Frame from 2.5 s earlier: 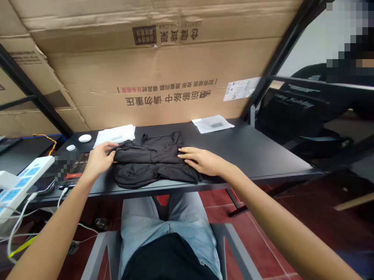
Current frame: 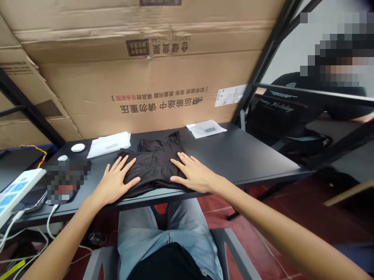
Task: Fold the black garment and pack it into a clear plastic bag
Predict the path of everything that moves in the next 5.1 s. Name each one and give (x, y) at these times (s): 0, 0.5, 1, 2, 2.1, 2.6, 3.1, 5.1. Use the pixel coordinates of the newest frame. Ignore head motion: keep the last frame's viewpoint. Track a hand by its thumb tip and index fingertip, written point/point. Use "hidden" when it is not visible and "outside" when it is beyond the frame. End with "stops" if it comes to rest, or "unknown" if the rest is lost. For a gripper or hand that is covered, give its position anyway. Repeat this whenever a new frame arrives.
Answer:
clear plastic bag: (206, 129) (205, 130) (209, 137) (222, 160) (220, 160) (217, 158) (237, 153) (135, 142)
black garment: hidden hidden hidden (220, 161) (218, 160) (215, 158) (234, 151) (143, 172)
left hand: (138, 177)/(135, 158) (137, 177)/(135, 159) (135, 175)/(135, 160) (168, 168)/(169, 156) (193, 174)/(197, 167) (226, 174)/(225, 177) (192, 133)/(193, 135) (122, 139)/(120, 142)
right hand: (172, 175)/(172, 158) (204, 138)/(206, 130) unknown

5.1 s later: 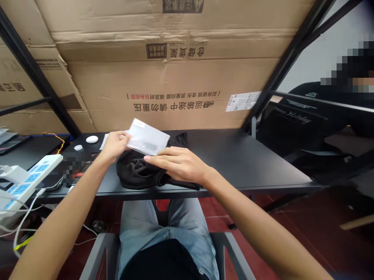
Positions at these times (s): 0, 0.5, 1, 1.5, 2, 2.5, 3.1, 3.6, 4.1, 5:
clear plastic bag: (148, 138) (123, 136) stops
black garment: (153, 166) (169, 154) (172, 158) (179, 157) (169, 156) (167, 154) (164, 153) (163, 168) (164, 169) (163, 157)
left hand: (134, 135)/(132, 138) (110, 135)/(105, 135) (173, 159)/(170, 150) (172, 156)/(176, 154) (151, 154)/(152, 143) (149, 149)/(150, 148) (142, 144)/(141, 141) (125, 182)/(126, 183) (145, 159)/(151, 155) (151, 135)/(153, 133)
right hand: (165, 163)/(143, 159) (183, 156)/(169, 151) (193, 156)/(182, 156) (185, 161)/(181, 157) (190, 165)/(188, 164) (190, 164)/(187, 164) (188, 153)/(184, 151) (200, 172)/(197, 173) (194, 162)/(188, 158) (183, 130)/(184, 131)

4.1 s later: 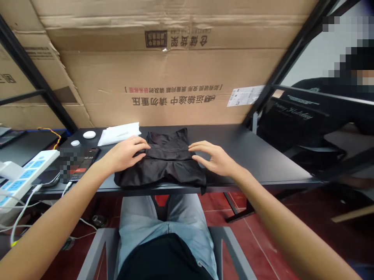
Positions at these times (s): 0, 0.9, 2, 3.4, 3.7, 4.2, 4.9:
black garment: (164, 165) (162, 153) (160, 155) stops
left hand: (144, 155)/(151, 151) (150, 130)/(152, 128) (140, 158)/(141, 144) (139, 164)/(138, 152) stops
right hand: (195, 158)/(188, 154) (183, 126)/(184, 126) (173, 178)/(166, 163) (185, 165)/(183, 158) stops

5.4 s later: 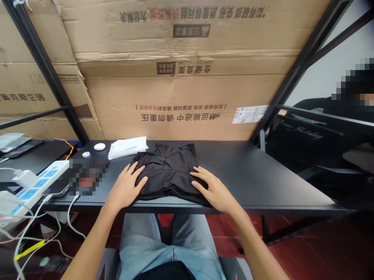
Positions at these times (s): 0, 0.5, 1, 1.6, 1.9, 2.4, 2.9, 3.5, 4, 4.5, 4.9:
black garment: (168, 170) (168, 170) (170, 170) (171, 174) (172, 176) (169, 167) (162, 164) (156, 165) (168, 165) (166, 171) (174, 170)
left hand: (145, 177)/(144, 165) (146, 177)/(144, 163) (158, 144)/(156, 141) (153, 167)/(155, 165) (140, 191)/(145, 183) (137, 158)/(136, 160) (135, 159)/(132, 161) (138, 156)/(133, 159) (158, 153)/(156, 153) (161, 168)/(156, 171) (174, 166)/(172, 158)
right hand: (193, 181)/(190, 174) (192, 182)/(189, 174) (191, 148)/(189, 143) (198, 169)/(194, 169) (204, 191)/(199, 185) (202, 161)/(203, 164) (191, 171)/(184, 171) (156, 180)/(149, 171) (183, 168)/(176, 164) (174, 181)/(169, 171) (184, 175)/(181, 176)

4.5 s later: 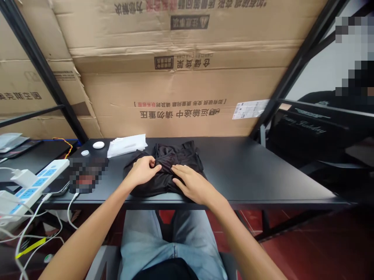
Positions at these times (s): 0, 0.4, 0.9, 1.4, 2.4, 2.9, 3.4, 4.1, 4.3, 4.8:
clear plastic bag: (127, 144) (127, 144) (127, 144) (127, 144) (142, 140) (172, 167) (170, 160) (174, 158) (176, 160) (169, 164)
black garment: (165, 167) (173, 166) (174, 165) (180, 164) (199, 168) (212, 170) (173, 186) (172, 173) (172, 171) (169, 169)
left hand: (160, 165)/(155, 168) (173, 162)/(171, 155) (168, 162)/(161, 170) (175, 158)/(171, 157) (135, 140)/(134, 140) (167, 176)/(170, 172) (160, 170)/(166, 171) (165, 167)/(179, 154) (164, 168)/(181, 157) (165, 170)/(167, 157)
right hand: (174, 178)/(169, 168) (184, 171)/(180, 172) (185, 174)/(181, 171) (184, 179)/(181, 164) (202, 172)/(195, 158) (210, 169)/(208, 159) (182, 185)/(164, 177) (175, 171)/(174, 162) (179, 164)/(176, 159) (177, 174)/(174, 163)

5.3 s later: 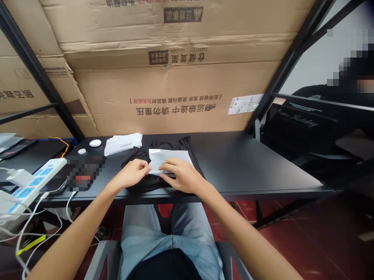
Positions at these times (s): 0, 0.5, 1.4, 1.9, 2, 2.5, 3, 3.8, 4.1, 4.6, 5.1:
clear plastic bag: (169, 159) (171, 159) (169, 144) (211, 142) (212, 140) (216, 134) stops
black garment: (169, 162) (171, 161) (169, 145) hidden hidden hidden hidden hidden hidden hidden hidden
black garment: (167, 145) (167, 145) (167, 145) (167, 145) (167, 145) (167, 145) (169, 167) (169, 167) (167, 168) (167, 169) (164, 157)
left hand: (152, 168)/(146, 175) (153, 163)/(143, 170) (158, 156)/(159, 164) (153, 167)/(156, 161) (153, 167)/(155, 161) (153, 168)/(155, 162) (157, 142)/(156, 140) (150, 174)/(152, 166) (135, 187)/(140, 179) (132, 185)/(136, 185) (139, 146)/(137, 144)
right hand: (162, 174)/(159, 172) (157, 169)/(159, 173) (183, 151)/(174, 138) (212, 149)/(210, 139) (208, 148)/(210, 138) (203, 137)/(211, 129) (186, 137)/(185, 138) (197, 169)/(192, 167) (201, 189)/(195, 181) (202, 184)/(200, 187) (192, 144)/(194, 143)

